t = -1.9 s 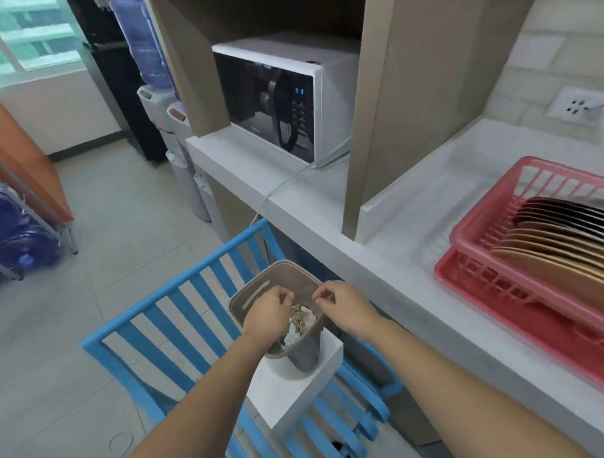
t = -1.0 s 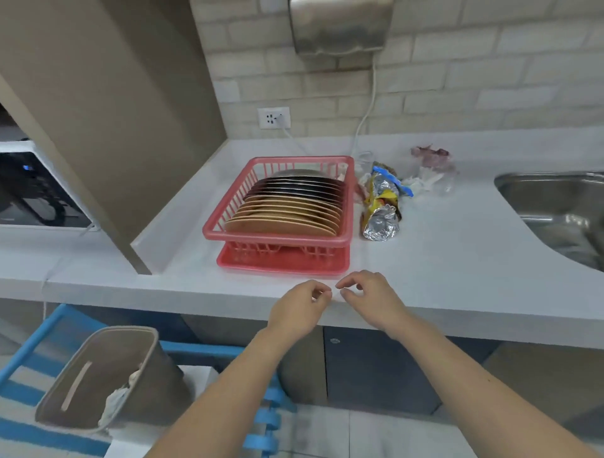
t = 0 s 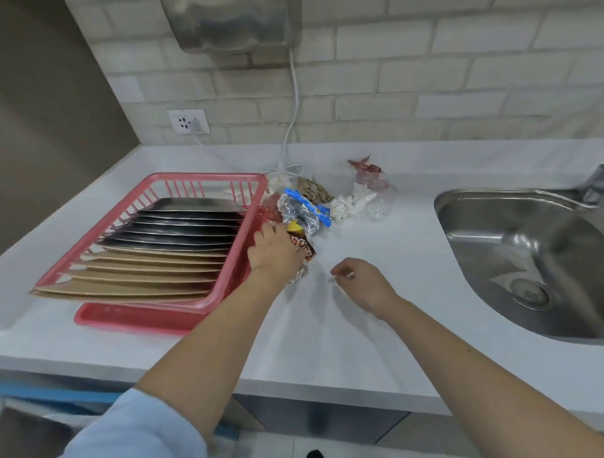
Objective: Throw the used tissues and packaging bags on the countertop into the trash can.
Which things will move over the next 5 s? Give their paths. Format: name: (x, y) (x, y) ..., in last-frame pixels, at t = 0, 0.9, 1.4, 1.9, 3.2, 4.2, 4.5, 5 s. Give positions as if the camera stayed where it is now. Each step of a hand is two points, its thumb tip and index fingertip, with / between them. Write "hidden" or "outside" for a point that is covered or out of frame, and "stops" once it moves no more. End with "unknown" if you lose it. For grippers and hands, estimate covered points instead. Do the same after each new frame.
yellow and silver snack wrapper: (298, 251) (314, 261) (263, 223) (24, 289) outside outside stops
left hand: (305, 249)/(280, 225) (317, 285)/(306, 251) (265, 230)/(236, 198) outside outside outside outside/(2, 248) (257, 227)/(266, 216)
right hand: (340, 275)/(332, 274) (305, 261)/(315, 240) (262, 224)/(267, 181) (4, 293)/outside outside outside (15, 305)/(8, 285) (288, 244)/(280, 243)

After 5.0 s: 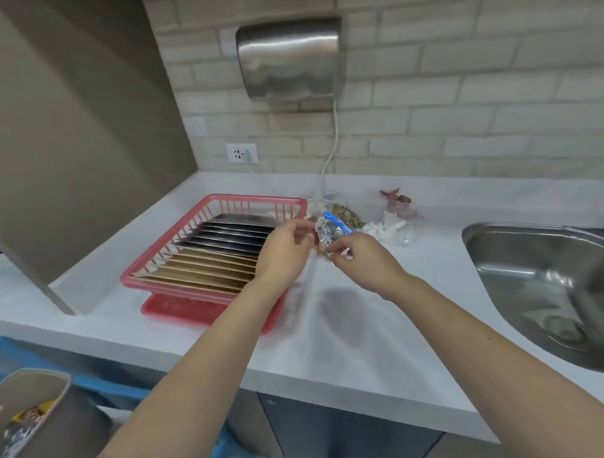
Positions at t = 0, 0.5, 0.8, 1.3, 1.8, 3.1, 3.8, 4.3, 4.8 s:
yellow and brown foil snack wrapper: (327, 234) (335, 232) (339, 240) (337, 225) (318, 215) (320, 269) (179, 380) outside outside
blue snack bag: (338, 224) (345, 226) (347, 227) (361, 219) (384, 208) (371, 292) (280, 388) outside (17, 455)
crumpled white tissue: hidden hidden hidden hidden (340, 253) hidden (318, 262) stops
left hand: (308, 237)/(316, 228) (343, 245)/(321, 224) (336, 246)/(326, 232) (327, 217)/(331, 219) (307, 213)/(321, 217) (307, 280)/(303, 246) (126, 373)/(202, 356) outside outside
right hand: (333, 252)/(325, 252) (349, 242)/(355, 230) (355, 239)/(356, 233) (378, 217)/(373, 219) (407, 192)/(394, 186) (338, 256)/(334, 243) (206, 362)/(227, 360) outside outside

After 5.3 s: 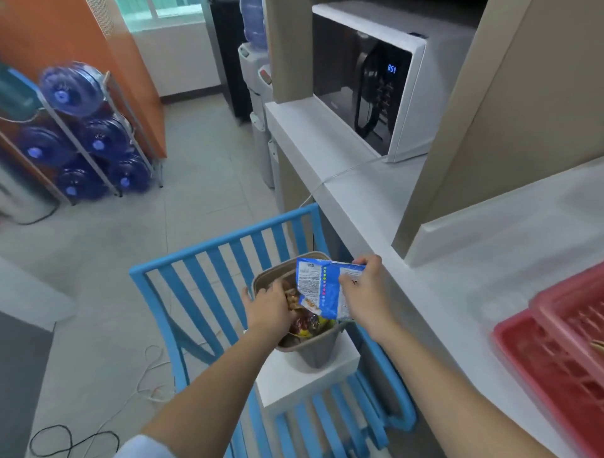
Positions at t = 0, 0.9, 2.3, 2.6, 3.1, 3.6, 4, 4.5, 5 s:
yellow and brown foil snack wrapper: (302, 316) (281, 329) hidden hidden hidden hidden hidden hidden hidden
blue snack bag: (327, 288) (291, 307) (303, 306) stops
left hand: (297, 307)/(283, 285) (260, 299)/(264, 275) (371, 334)/(376, 307) outside/(542, 453) outside outside outside outside outside
right hand: (350, 275)/(355, 266) (289, 318)/(293, 301) (405, 381)/(410, 345) outside unknown

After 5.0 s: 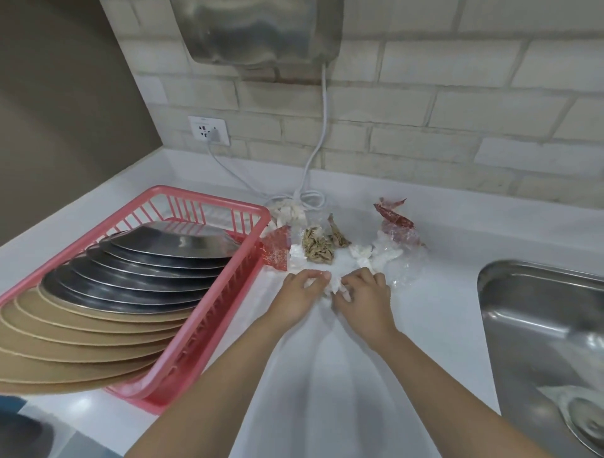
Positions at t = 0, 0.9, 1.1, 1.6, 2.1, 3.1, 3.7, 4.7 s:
crumpled white tissue: (319, 284) (290, 289) (291, 298) (277, 287) (37, 316) outside hidden hidden
crumpled white tissue wad: (338, 288) (365, 269) (363, 281) (312, 278) (72, 313) outside outside outside
left hand: (335, 270)/(329, 277) (290, 275)/(302, 294) (291, 287)/(302, 295) (285, 282)/(289, 285) outside/(19, 312) outside outside outside
right hand: (337, 292)/(340, 287) (362, 274)/(368, 257) (364, 285)/(371, 281) (314, 272)/(312, 276) (71, 290)/(51, 291) outside outside outside

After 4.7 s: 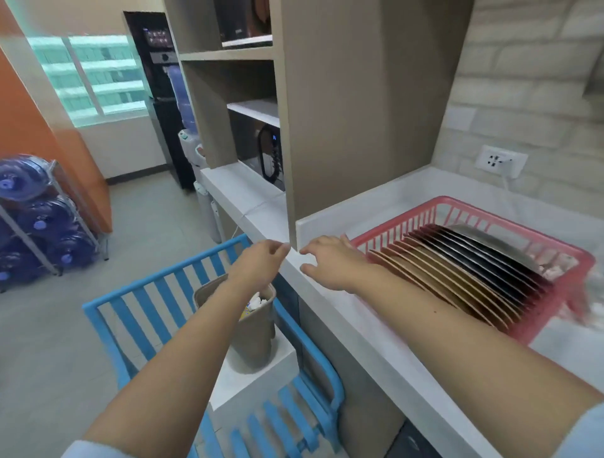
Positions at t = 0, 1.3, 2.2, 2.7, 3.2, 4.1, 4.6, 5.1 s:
left hand: (288, 242)/(286, 245) outside outside outside outside outside outside outside
right hand: (302, 260)/(300, 247) outside outside outside outside outside outside outside

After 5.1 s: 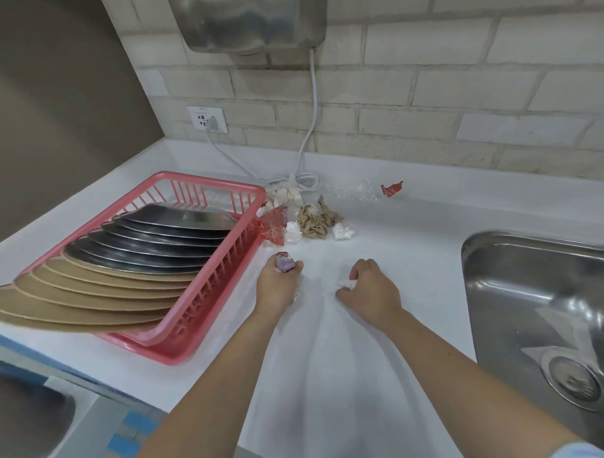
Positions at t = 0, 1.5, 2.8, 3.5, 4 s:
pink and clear plastic bag: (286, 265) outside outside outside outside
white tissue piece: (348, 284) outside outside hidden hidden
left hand: (300, 262)/(290, 268) outside outside outside (13, 421)/(37, 383)
right hand: (342, 288)/(354, 280) outside outside outside (49, 421)/(83, 377)

